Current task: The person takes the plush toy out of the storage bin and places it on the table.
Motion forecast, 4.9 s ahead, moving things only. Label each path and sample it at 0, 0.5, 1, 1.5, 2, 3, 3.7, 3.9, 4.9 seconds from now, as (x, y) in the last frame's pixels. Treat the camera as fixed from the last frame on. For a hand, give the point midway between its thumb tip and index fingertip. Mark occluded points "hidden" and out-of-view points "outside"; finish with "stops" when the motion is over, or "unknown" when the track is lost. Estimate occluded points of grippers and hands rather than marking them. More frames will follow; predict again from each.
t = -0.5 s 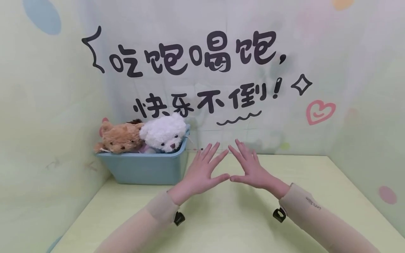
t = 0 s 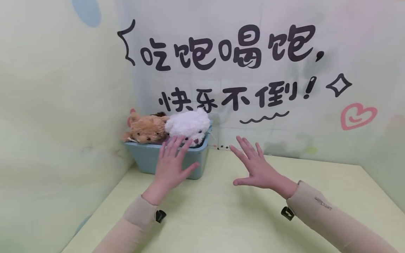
white teddy bear in blue hoodie: (189, 129) (189, 129) (189, 129) (184, 133) (184, 131) (186, 126) (191, 115) (191, 112) (199, 95)
left hand: (190, 152) (175, 152) stops
right hand: (226, 164) (202, 153) (182, 140) (176, 137) (181, 130) (183, 119) (185, 102) (185, 99) (192, 77)

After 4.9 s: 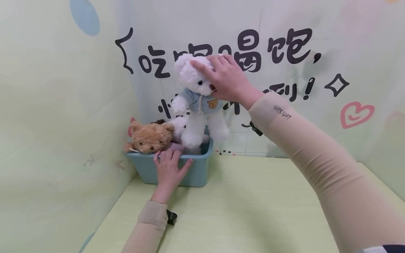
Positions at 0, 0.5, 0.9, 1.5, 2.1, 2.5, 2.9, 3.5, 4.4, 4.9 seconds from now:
white teddy bear in blue hoodie: (201, 100) (216, 95) (230, 94) (261, 95) (283, 104) (288, 114) (290, 122) (290, 133) (285, 146) (281, 151)
right hand: (196, 82) (211, 77) (225, 75) (257, 75) (278, 86) (281, 95) (283, 103) (282, 116) (277, 138) (275, 142)

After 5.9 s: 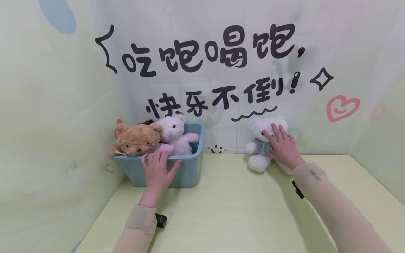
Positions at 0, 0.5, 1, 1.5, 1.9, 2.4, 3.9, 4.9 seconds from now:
white teddy bear in blue hoodie: (268, 145) (275, 148) (259, 149) stops
tan teddy bear in pink hoodie: (138, 141) (138, 141) (138, 141) (138, 141) (138, 141) (138, 141) (138, 142) (140, 131)
right hand: (261, 141) (264, 140) (250, 127) (211, 118) (177, 126) (139, 134) (126, 139) (128, 116)

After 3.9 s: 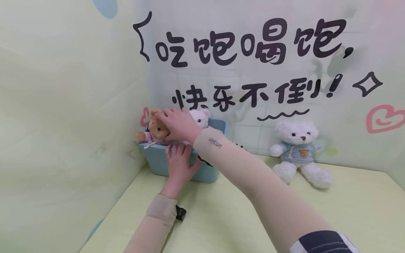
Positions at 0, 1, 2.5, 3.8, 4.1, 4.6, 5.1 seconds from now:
tan teddy bear in pink hoodie: (162, 131) (166, 121) (197, 113) (217, 89) (222, 85) (239, 87) (253, 97)
right hand: (154, 127) (159, 106) (193, 93) (210, 67) (216, 63) (234, 65) (249, 74)

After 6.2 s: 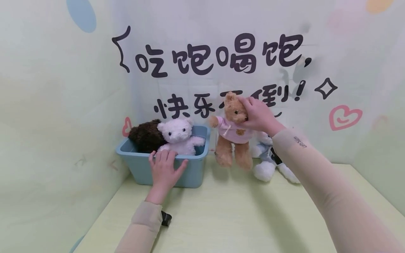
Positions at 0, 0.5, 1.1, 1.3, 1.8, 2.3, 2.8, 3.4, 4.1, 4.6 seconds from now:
tan teddy bear in pink hoodie: (235, 130) (236, 140) (233, 144) (233, 145) (231, 147) stops
right hand: (230, 113) (227, 123) (223, 129) (223, 129) (222, 132) (220, 133) (221, 133) (233, 122) (224, 111) (208, 111)

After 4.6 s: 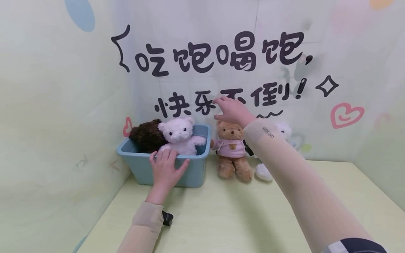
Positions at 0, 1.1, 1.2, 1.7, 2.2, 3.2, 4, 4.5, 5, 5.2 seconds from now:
blue plastic storage bin: (165, 167) (165, 168) (165, 168) (164, 170) (163, 173) stops
left hand: (178, 158) (177, 159) (178, 159) (178, 165) (177, 169) stops
right hand: (208, 109) (202, 115) (201, 115) (202, 116) (197, 119) (168, 112) (163, 126) (169, 134) (170, 137) (169, 138)

